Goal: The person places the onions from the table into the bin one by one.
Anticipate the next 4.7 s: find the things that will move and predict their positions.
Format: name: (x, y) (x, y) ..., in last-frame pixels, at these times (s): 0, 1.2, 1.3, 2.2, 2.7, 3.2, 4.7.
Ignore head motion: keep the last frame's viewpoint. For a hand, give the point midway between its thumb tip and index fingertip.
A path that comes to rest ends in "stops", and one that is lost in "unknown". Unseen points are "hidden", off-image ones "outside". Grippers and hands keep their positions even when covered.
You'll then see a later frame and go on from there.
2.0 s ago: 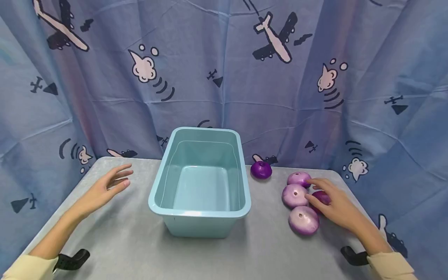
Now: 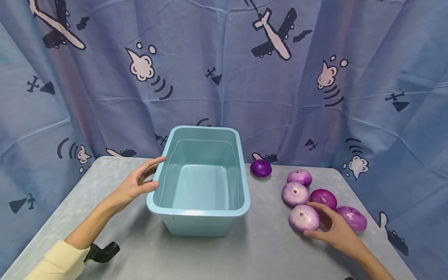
large white and purple onion: (304, 219) (281, 177) (277, 173) (232, 155) (201, 205) stops
right hand: (312, 215) (292, 176) (287, 171) (242, 153) (263, 160) (291, 180) (363, 201)

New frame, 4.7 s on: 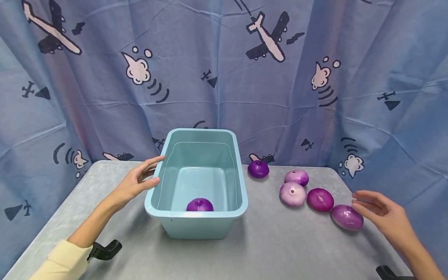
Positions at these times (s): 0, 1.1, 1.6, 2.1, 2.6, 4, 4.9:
oval purple and white onion: (347, 217) (348, 216) (348, 215) (356, 198) (324, 184) (262, 160) (226, 156)
right hand: (359, 199) (355, 211) (356, 211) (362, 193) (332, 182) (271, 158) (234, 155)

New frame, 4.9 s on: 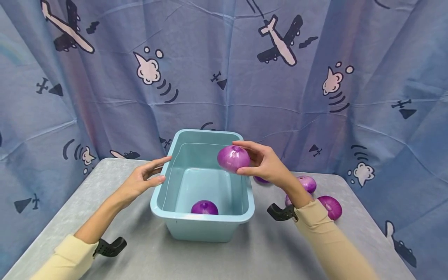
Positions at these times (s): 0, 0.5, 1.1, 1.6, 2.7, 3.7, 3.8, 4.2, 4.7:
oval purple and white onion: (234, 159) (222, 204) stops
right hand: (242, 158) (252, 160) (278, 177) (296, 184) (337, 193) (341, 201) (340, 202) (334, 203) (335, 203)

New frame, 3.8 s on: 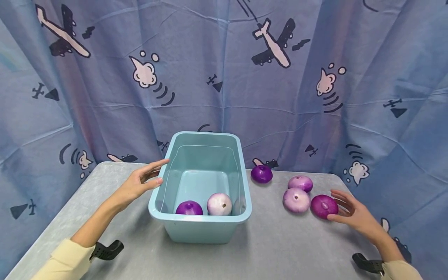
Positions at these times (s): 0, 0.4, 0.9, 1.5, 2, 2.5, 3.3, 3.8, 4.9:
dark magenta onion: (324, 207) (325, 206) (325, 205) (327, 192) (311, 180) (294, 176) (267, 168) (257, 166) (205, 210)
right hand: (336, 200) (330, 202) (331, 201) (334, 189) (319, 178) (302, 173) (279, 166) (267, 162) (246, 160)

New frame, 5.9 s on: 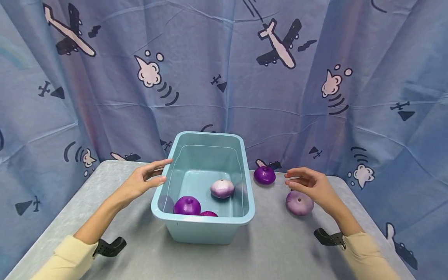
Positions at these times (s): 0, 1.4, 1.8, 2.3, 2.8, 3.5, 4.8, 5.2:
round pale purple onion: (300, 202) (300, 202) (300, 202) (298, 202) (298, 202) (300, 193) (281, 167) (269, 163)
right hand: (295, 179) (320, 199) (317, 201) (309, 200) (308, 199) (311, 192) (293, 167) (281, 162)

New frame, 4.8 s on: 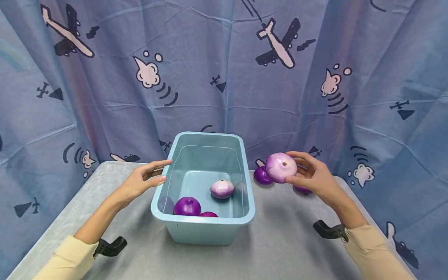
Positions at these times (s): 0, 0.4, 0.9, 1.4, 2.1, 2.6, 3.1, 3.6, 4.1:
round pale purple onion: (281, 167) (269, 163) (252, 162) (241, 170) (220, 204) stops
right hand: (293, 167) (281, 162) (264, 162) (254, 167) (277, 171) (299, 181) (318, 187) (328, 191) (329, 188)

